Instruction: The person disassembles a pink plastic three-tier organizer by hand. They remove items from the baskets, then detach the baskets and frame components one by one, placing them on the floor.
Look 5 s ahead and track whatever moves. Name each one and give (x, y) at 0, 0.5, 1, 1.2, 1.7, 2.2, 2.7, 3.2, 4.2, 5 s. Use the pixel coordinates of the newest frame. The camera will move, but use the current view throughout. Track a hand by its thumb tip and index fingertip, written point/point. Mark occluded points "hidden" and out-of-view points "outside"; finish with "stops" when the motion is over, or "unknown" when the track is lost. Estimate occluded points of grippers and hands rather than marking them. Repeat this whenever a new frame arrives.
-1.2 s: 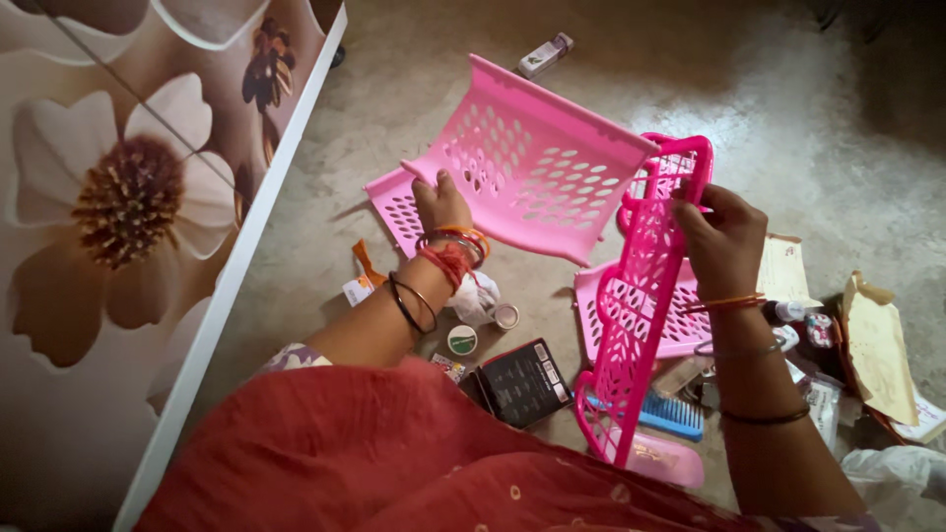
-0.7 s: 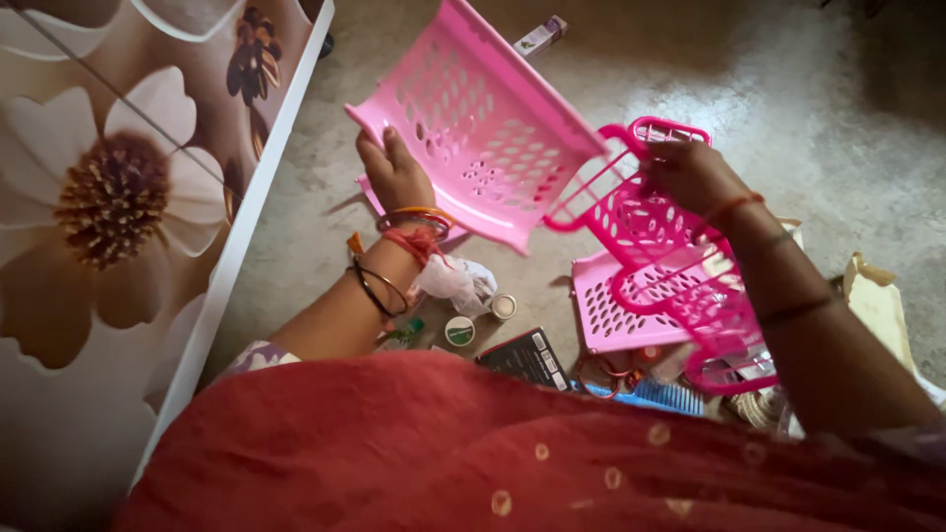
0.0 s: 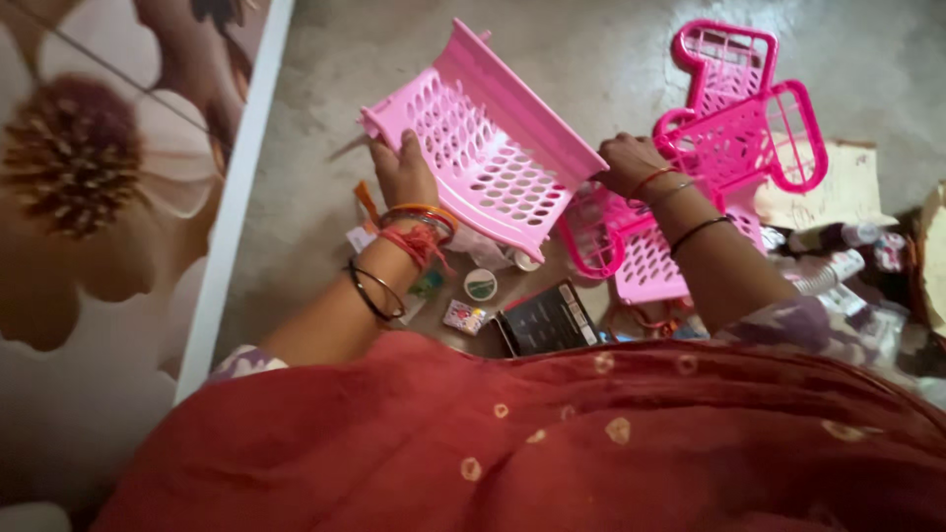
light pink perforated basket tray: (482, 151) (529, 166) (618, 139) (659, 136) (660, 144) (684, 154) (695, 137) (711, 147) (813, 83) (809, 61)
dark pink lattice side frame: (701, 166) (651, 203) (651, 203) (651, 203) (651, 203) (651, 203) (654, 174) (637, 193) (676, 152) (666, 143)
left hand: (408, 133)/(388, 121) (451, 152)/(418, 145) (538, 147)/(522, 128) (500, 106)/(501, 103) (592, 127)/(578, 139) (639, 135)/(612, 95) (545, 177)/(538, 183) (567, 180)/(557, 184) (610, 100)/(609, 114) (610, 83)/(614, 119)
right hand: (591, 180)/(605, 168) (603, 264)/(634, 210) (674, 230)/(689, 214) (715, 225)/(729, 217) (737, 239)/(738, 222) (657, 235)/(660, 222) (703, 185)/(713, 150) (741, 178)/(736, 176) (855, 147)/(844, 109) (823, 137)/(853, 84)

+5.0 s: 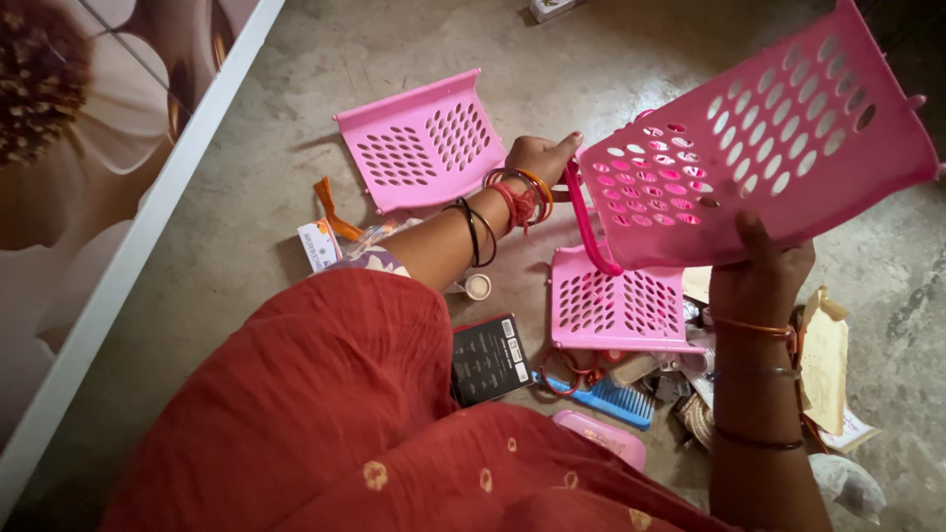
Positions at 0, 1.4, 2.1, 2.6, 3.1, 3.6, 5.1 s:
light pink perforated basket tray: (743, 152) (664, 165) (659, 174) (674, 197) (677, 220) (597, 274) (597, 296)
dark pink lattice side frame: (621, 195) (602, 197) (608, 191) (627, 193) (700, 69) (682, 93) (616, 150)
left hand: (580, 134)/(578, 167) (546, 167)/(556, 178) (538, 169)/(541, 189) (550, 166)/(541, 180) (581, 93)/(573, 95) (544, 160)/(543, 140) (530, 224)/(542, 196)
right hand: (747, 214)/(771, 179) (653, 215)/(677, 200) (640, 230)/(653, 214) (645, 261)/(657, 247) (902, 270)/(799, 198) (589, 195)/(579, 171) (572, 225)/(565, 197)

